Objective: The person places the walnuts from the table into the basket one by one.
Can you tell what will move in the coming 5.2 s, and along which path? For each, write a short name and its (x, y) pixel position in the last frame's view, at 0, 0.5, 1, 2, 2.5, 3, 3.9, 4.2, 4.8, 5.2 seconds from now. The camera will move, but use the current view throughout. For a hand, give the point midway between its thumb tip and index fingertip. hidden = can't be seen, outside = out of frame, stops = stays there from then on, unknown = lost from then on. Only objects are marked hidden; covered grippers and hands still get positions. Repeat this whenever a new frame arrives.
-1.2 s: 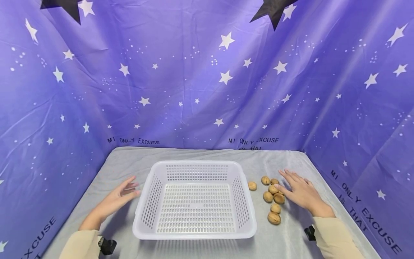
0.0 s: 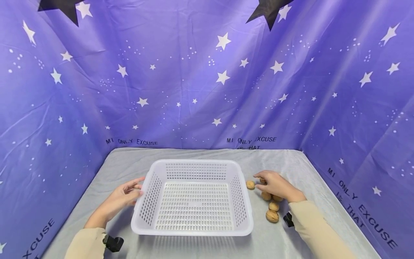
light brown walnut: (250, 185) (250, 184) (252, 177) (202, 165) (174, 183) stops
walnut with dark seam: (263, 181) (263, 181) (263, 181) (263, 181) (263, 181) (263, 181) (263, 181) (263, 181) (264, 179) (262, 170)
right hand: (259, 182) (253, 185) (255, 178) (204, 166) (176, 185) (177, 183) (230, 161) (254, 165) (267, 179) (265, 170)

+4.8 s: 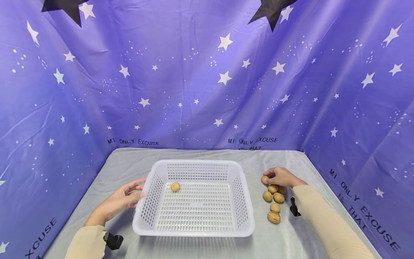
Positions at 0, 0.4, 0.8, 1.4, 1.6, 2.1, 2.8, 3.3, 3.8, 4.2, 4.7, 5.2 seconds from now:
walnut with dark seam: (265, 180) (264, 171) (252, 158) (213, 164) (200, 169) (188, 183) (188, 187) stops
darker brown walnut: (274, 181) (274, 181) (274, 181) (274, 181) (274, 181) (274, 181) (274, 181) (274, 181) (274, 181) (274, 181) (274, 181) (271, 172)
right hand: (268, 180) (266, 171) (255, 159) (214, 164) (202, 171) (189, 185) (192, 183) (210, 165) (247, 160) (270, 171) (276, 181) (272, 170)

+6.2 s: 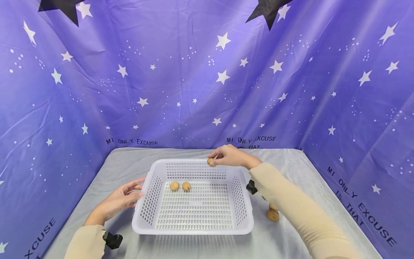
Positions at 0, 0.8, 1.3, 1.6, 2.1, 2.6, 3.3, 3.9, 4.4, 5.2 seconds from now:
darker brown walnut: (212, 162) (198, 184) (200, 187) stops
light brown walnut: (271, 186) (271, 186) (271, 186) (271, 186) (271, 186) (271, 186) (271, 186) (267, 175) (243, 161) (209, 177)
right hand: (211, 162) (197, 184) (199, 185) (202, 180) (220, 166) (252, 166) (273, 185) (268, 174) (244, 162) (209, 178)

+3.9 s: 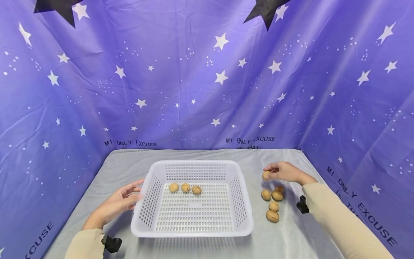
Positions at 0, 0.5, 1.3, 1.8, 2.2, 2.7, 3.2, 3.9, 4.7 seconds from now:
light brown walnut: (267, 176) (243, 162) (208, 178) (208, 189) stops
light brown walnut: (279, 189) (279, 189) (279, 189) (279, 189) (279, 189) (279, 189) (279, 189) (279, 188) (266, 170)
right hand: (268, 174) (243, 163) (208, 180) (208, 190) (209, 185) (223, 168) (259, 171) (283, 189) (267, 170)

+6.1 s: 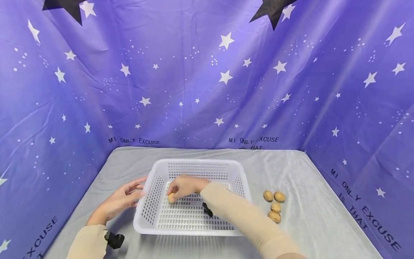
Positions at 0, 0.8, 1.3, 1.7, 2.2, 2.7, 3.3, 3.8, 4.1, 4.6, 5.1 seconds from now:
light brown walnut: (268, 196) (268, 196) (268, 196) (268, 196) (268, 196) (268, 196) (264, 181) (249, 168) (229, 169) (198, 186) (183, 200)
right hand: (173, 201) (178, 191) (204, 174) (239, 164) (262, 177) (267, 195) (264, 178) (248, 165) (228, 167) (196, 186) (180, 200)

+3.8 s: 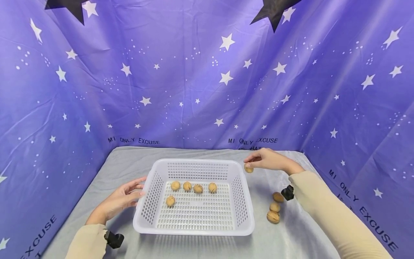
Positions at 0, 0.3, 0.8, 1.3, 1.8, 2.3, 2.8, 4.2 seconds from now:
light brown walnut: (249, 168) (229, 169) (197, 185) (183, 200) stops
right hand: (248, 165) (228, 167) (196, 186) (180, 200) (178, 200) (187, 189) (216, 175) (280, 196)

